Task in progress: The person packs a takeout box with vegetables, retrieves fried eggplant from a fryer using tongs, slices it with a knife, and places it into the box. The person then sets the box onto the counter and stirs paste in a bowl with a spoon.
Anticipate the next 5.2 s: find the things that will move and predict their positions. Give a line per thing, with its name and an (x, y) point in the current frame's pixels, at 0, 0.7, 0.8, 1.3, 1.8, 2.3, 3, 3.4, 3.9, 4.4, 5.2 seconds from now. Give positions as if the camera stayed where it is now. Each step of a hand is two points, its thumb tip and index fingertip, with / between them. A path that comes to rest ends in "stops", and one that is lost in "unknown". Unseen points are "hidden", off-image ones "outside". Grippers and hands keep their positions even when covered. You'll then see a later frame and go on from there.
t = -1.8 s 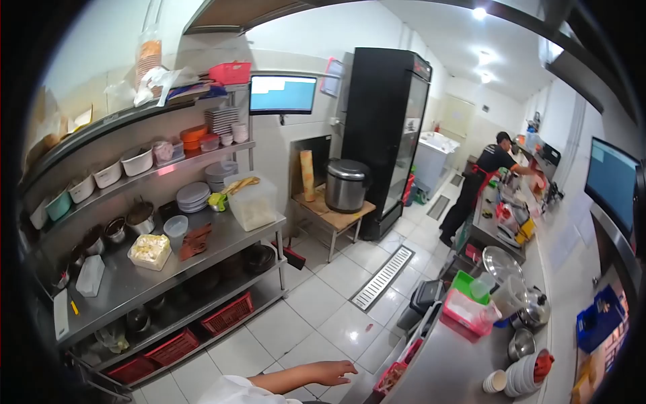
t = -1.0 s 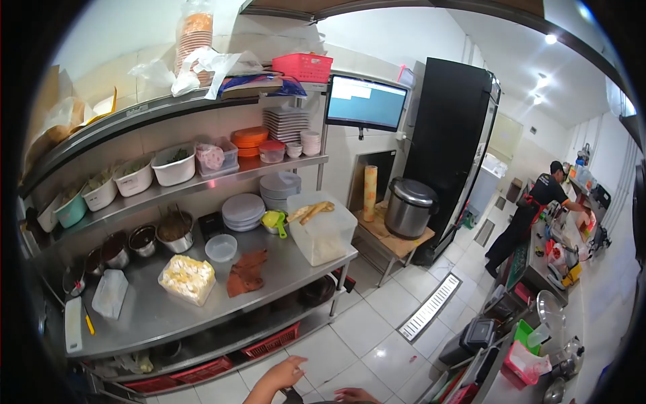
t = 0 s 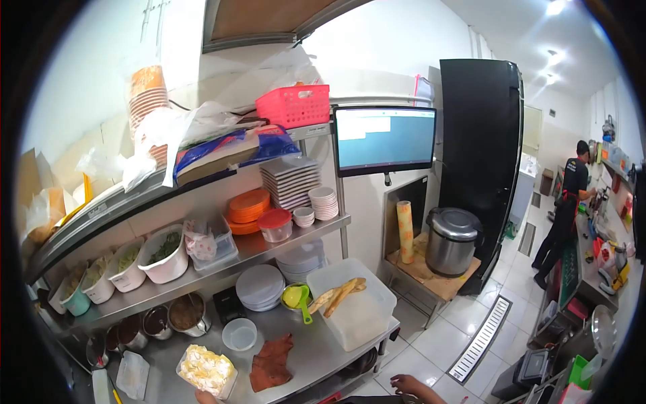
clear tub of yellow and white food: (207, 371) (216, 368) (226, 365) (258, 353) stops
shallow brown bowl: hidden hidden hidden hidden hidden hidden hidden hidden hidden (326, 396) (166, 388)
left hand: (201, 386)/(199, 383) (215, 389)/(208, 383) (223, 389)/(216, 382) (257, 381)/(249, 373) (309, 400)/(308, 402) (335, 397)/(332, 396) (322, 386)/(310, 378) (322, 368)/(308, 365) (313, 387)/(301, 381) (318, 399)/(312, 392) (176, 402)/(176, 399)
right hand: (391, 382)/(392, 379) (385, 392)/(386, 388) (386, 392)/(387, 389) (389, 392)/(388, 388) (369, 390)/(369, 391) (376, 392)/(377, 388) outside (339, 402)/(343, 398) (316, 366)/(316, 359) (327, 403)/(340, 394) (157, 344)/(155, 337)

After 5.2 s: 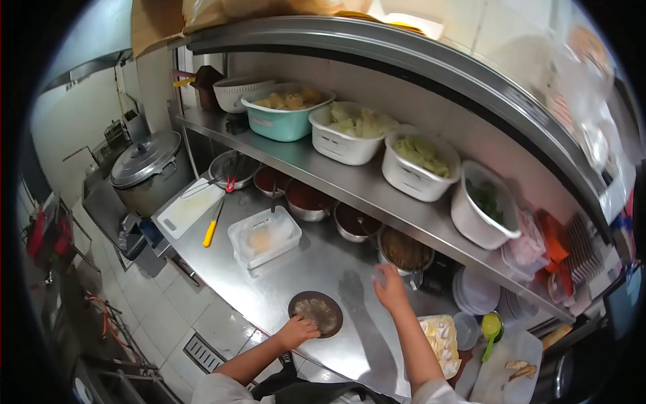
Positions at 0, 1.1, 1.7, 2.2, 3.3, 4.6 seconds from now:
shallow brown bowl: (315, 314) (316, 252) (315, 254) (316, 255) (307, 265) (286, 259)
metal spoon: hidden hidden hidden (335, 274) (315, 202) (278, 175)
left hand: (311, 339)/(316, 336) (303, 263)/(303, 257) (305, 263)/(304, 260) (301, 266)/(302, 264) (301, 288)/(296, 279) (250, 279)/(253, 277)
right hand: (377, 279)/(381, 268) (373, 229)/(372, 230) (374, 233)/(372, 234) (354, 296)/(349, 284) (320, 204)/(327, 199) (284, 168)/(288, 166)

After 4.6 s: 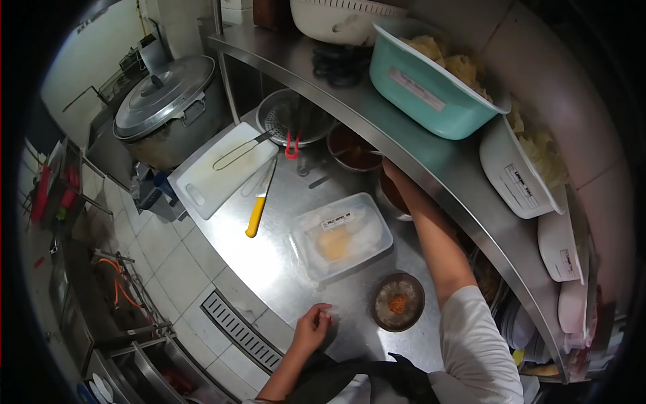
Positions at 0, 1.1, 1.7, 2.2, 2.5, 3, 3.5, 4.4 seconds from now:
shallow brown bowl: (398, 302) (398, 302) (398, 302) (406, 306) stops
metal spoon: (373, 153) hidden hidden (417, 318) (415, 327) (418, 326) (425, 320) (408, 321)
left hand: (327, 314)/(329, 309) (315, 318)/(318, 313) (317, 322)/(320, 316) (372, 316)/(371, 301) (375, 315)/(373, 300) (377, 317)/(374, 304) (381, 325)/(375, 319) (378, 316)/(376, 301)
right hand: (386, 145)/(390, 141) (360, 183)/(372, 174) (364, 194)/(367, 187) (423, 333)/(420, 328) (423, 335)/(423, 334) (419, 335)/(421, 330) (428, 329)/(426, 327) (417, 323)/(415, 321)

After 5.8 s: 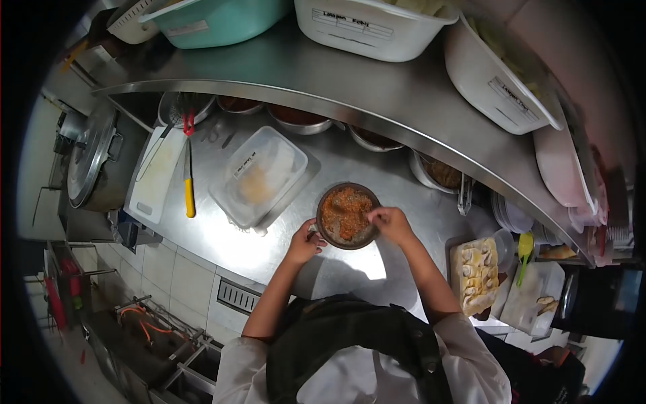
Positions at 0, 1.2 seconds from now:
metal spoon: (359, 213) (362, 233)
right hand: (370, 220)/(366, 218) (371, 232)/(369, 231)

